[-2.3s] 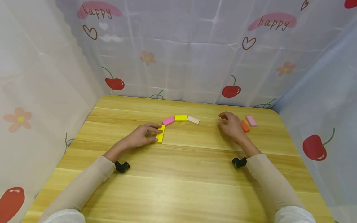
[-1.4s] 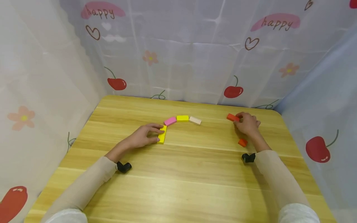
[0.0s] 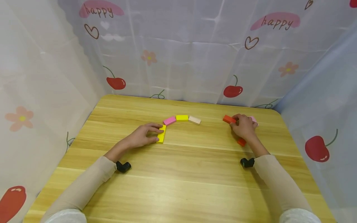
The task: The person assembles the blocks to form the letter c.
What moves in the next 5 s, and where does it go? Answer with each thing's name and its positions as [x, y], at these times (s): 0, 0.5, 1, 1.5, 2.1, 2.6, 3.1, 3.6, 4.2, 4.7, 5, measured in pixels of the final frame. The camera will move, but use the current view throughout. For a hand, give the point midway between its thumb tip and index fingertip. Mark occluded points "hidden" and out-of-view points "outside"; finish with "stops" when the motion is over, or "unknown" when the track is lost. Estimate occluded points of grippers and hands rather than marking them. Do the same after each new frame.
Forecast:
orange-red rectangular block: [229, 120] [226, 121] [224, 124] [223, 126] [220, 130] [214, 133] [208, 136] [203, 139] [194, 143] [186, 146] [180, 146]
right hand: [233, 121] [230, 122] [228, 124] [226, 127] [224, 131] [218, 134] [212, 137] [206, 140] [197, 144] [189, 147] [183, 148]

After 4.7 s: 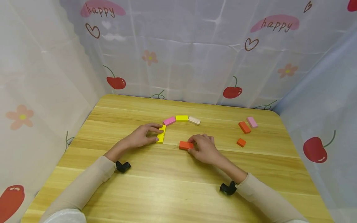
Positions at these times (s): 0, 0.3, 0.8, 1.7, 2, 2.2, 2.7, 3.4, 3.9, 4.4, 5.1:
orange-red rectangular block: [186, 146] [180, 146] [172, 147] [168, 149] [166, 150] [165, 150] [163, 149] stops
right hand: [189, 147] [183, 148] [175, 148] [172, 153] [170, 153] [169, 153] [167, 153] [167, 154] [168, 156] [173, 153] [205, 141]

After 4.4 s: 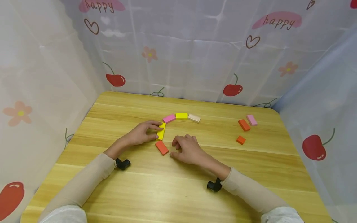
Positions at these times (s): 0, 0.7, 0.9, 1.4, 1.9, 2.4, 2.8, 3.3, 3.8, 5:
orange-red rectangular block: [244, 125] [244, 125] [244, 125] [244, 125] [244, 125] [244, 125] [244, 125] [243, 124] [243, 124] [231, 126]
right hand: [173, 151] [204, 139] [212, 135] [235, 125] [246, 125] [247, 128] [248, 129] [247, 128] [246, 127] [235, 129]

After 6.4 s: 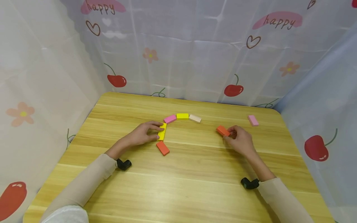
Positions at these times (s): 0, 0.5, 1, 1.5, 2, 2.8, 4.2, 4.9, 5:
orange-red rectangular block: [223, 131] [217, 134] [212, 138] [207, 141] [202, 144] [192, 150] [176, 156] stops
right hand: [228, 134] [222, 137] [217, 141] [212, 144] [207, 146] [197, 153] [182, 158] stops

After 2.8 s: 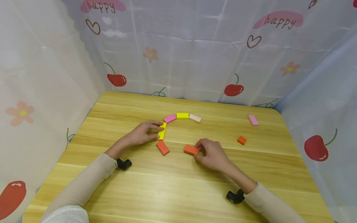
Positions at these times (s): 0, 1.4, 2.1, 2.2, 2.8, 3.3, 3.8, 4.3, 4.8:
orange-red rectangular block: [192, 150] [176, 156] stops
right hand: [197, 153] [182, 158] [179, 158] [179, 159] [183, 156] [198, 148] [220, 135] [237, 127] [251, 125]

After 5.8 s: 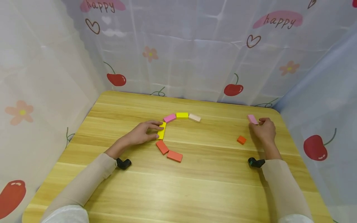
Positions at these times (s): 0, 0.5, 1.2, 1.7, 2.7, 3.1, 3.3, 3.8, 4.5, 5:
light pink rectangular block: [253, 120] [253, 119] [251, 120] [248, 122] [242, 125] [238, 126] [236, 127] [228, 130] [220, 136] [215, 141]
right hand: [257, 121] [257, 123] [256, 123] [253, 124] [245, 127] [242, 128] [240, 130] [234, 132] [226, 138] [221, 143]

